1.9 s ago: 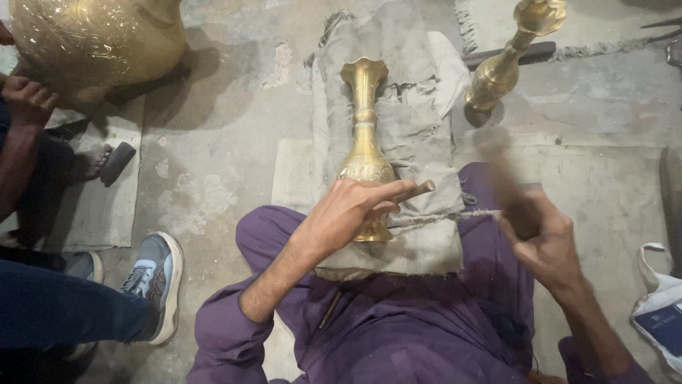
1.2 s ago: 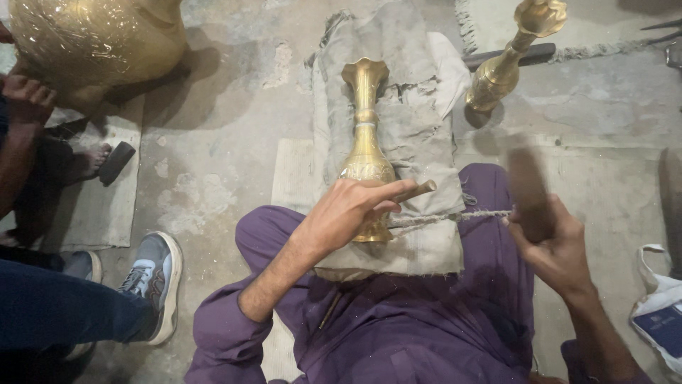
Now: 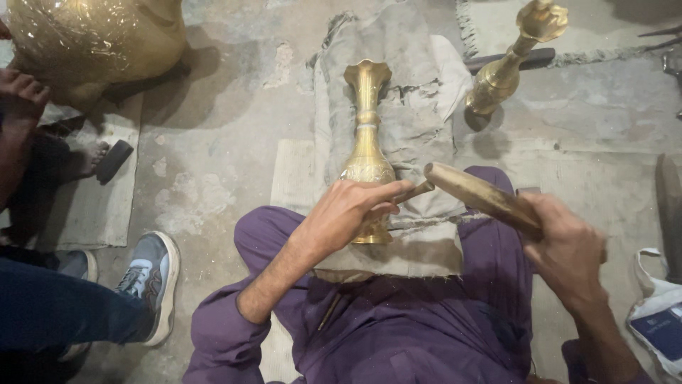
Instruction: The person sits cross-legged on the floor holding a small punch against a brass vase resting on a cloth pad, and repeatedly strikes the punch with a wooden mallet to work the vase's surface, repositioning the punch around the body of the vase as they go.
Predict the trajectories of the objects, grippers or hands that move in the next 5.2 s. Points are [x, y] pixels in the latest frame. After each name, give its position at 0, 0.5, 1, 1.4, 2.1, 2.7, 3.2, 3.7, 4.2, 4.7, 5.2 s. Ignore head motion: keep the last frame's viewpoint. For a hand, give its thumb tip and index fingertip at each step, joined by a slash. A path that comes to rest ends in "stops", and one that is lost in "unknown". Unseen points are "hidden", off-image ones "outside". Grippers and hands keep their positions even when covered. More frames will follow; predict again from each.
wooden mallet stick: [501, 206] [501, 205] [504, 207] [545, 198] [521, 201] [533, 187] [514, 188] [514, 190] [511, 195] [514, 197] [507, 201]
right hand: [518, 222]/[519, 201] [525, 229]/[522, 201] [522, 226]/[522, 199] [518, 220]/[524, 200] [531, 221]/[531, 198] [537, 213]/[547, 180] [540, 217]/[539, 173] [545, 204]/[544, 167] [540, 203]/[529, 176] [551, 202]/[537, 177] [545, 203]/[528, 181]

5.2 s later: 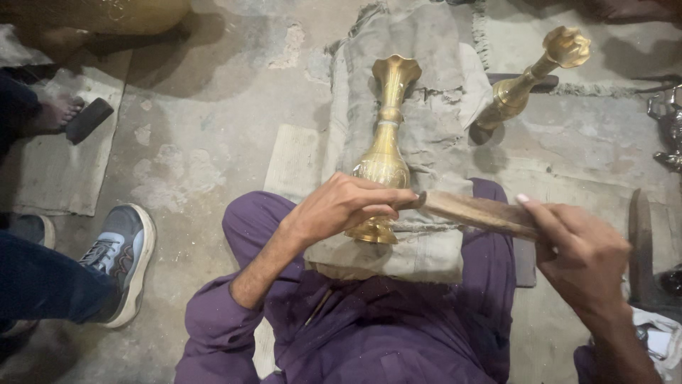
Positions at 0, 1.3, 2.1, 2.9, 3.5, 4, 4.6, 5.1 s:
wooden mallet stick: [501, 218] [505, 212] [500, 210] [509, 207] [511, 212] [532, 169] [487, 203] [504, 202]
small metal punch: [403, 204] [396, 201] [392, 201] [390, 203] [373, 192] [396, 193] [392, 196] [398, 195]
left hand: [394, 221]/[416, 196] [387, 216]/[404, 190] [387, 216]/[403, 190] [384, 217]/[402, 195] [376, 203]/[386, 179] [388, 210]/[403, 180] [389, 209]/[399, 183] [387, 212]/[405, 184]
right hand: [536, 224]/[525, 201] [548, 228]/[530, 192] [543, 226]/[522, 190] [552, 223]/[534, 186] [526, 240]/[530, 199] [473, 246]/[481, 221] [523, 223]/[516, 182] [518, 227]/[523, 183]

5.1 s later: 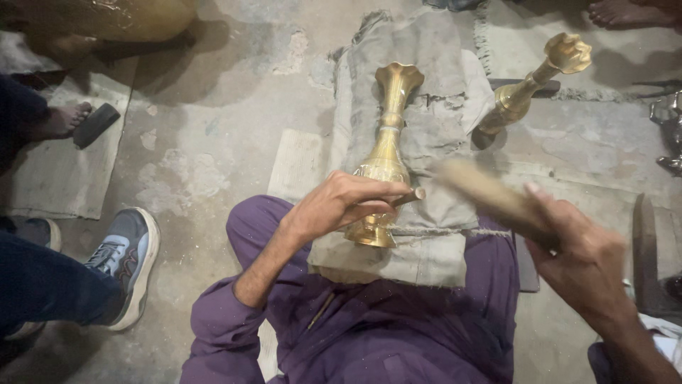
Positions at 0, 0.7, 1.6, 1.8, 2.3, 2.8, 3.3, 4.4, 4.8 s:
wooden mallet stick: [506, 206] [517, 211] [546, 201] [520, 201] [523, 206] [522, 200] [526, 201] [518, 203] [519, 203]
right hand: [521, 232]/[526, 187] [522, 240]/[528, 196] [536, 234]/[546, 188] [538, 227]/[540, 189] [535, 230]/[535, 198] [546, 221]/[543, 192] [545, 231]/[552, 187] [556, 221]/[545, 190] [540, 226]/[547, 183]

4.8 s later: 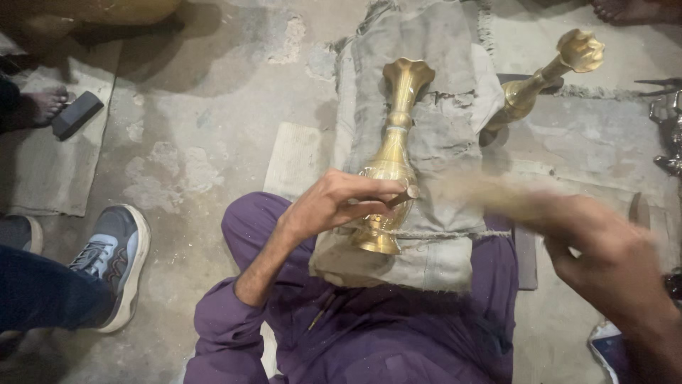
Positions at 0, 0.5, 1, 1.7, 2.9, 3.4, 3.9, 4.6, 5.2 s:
wooden mallet stick: [524, 205] [524, 204] [499, 211] [515, 203] [578, 252] [519, 171] [488, 167] [556, 219] [457, 197]
small metal punch: [397, 198] [396, 199] [396, 198] [394, 197] [370, 194] [381, 191] [381, 189] [369, 193] [357, 194]
left hand: [386, 213]/[403, 186] [384, 213]/[402, 186] [383, 213]/[400, 184] [381, 216]/[398, 184] [363, 210]/[369, 179] [370, 205]/[379, 180] [368, 204]/[378, 177] [371, 212]/[371, 179] [361, 208]/[357, 181]
right hand: [544, 229]/[554, 186] [546, 234]/[557, 185] [535, 232]/[508, 187] [556, 227]/[532, 192] [459, 261]/[478, 241] [520, 219]/[539, 172] [523, 201]/[514, 150] [448, 255]/[459, 233] [489, 228]/[487, 184]

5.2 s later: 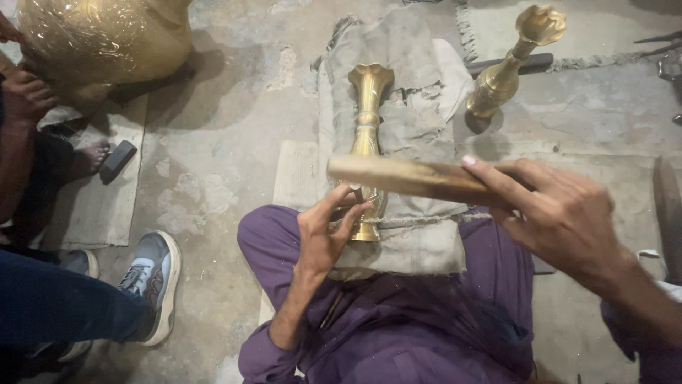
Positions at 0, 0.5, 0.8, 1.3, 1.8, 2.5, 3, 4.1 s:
wooden mallet stick: [448, 182] [458, 167] [468, 163] [471, 170] [492, 180] [495, 169] [504, 175] [505, 177]
small metal punch: [354, 194] [354, 193] [356, 196] [360, 199] [363, 196] [367, 197] [371, 196] [378, 197]
left hand: [360, 207]/[351, 181] [362, 208]/[352, 182] [363, 208]/[356, 183] [365, 210]/[357, 186] [368, 209]/[361, 185] [368, 210]/[359, 187] [373, 210]/[365, 186] [380, 209]/[374, 186]
right hand: [485, 208]/[472, 165] [493, 185]/[470, 149] [505, 190]/[490, 139] [508, 187]/[483, 150] [533, 182]/[495, 156] [511, 184]/[492, 149] [517, 190]/[500, 153] [542, 182]/[512, 151]

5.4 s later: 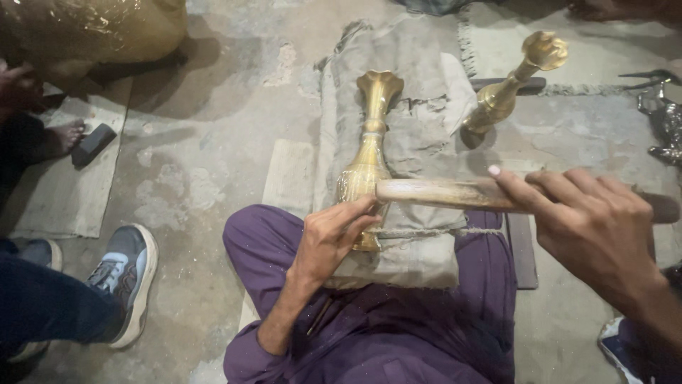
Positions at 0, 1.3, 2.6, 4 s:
wooden mallet stick: [511, 196] [509, 189] [503, 186] [515, 167]
small metal punch: [374, 206] [388, 200] [375, 188] [384, 186]
left hand: [373, 221]/[372, 196] [381, 219]/[386, 189] [376, 211]/[373, 178] [379, 209]/[377, 176]
right hand: [531, 198]/[503, 174] [539, 197]/[521, 166] [534, 210]/[507, 162] [529, 189]/[513, 148]

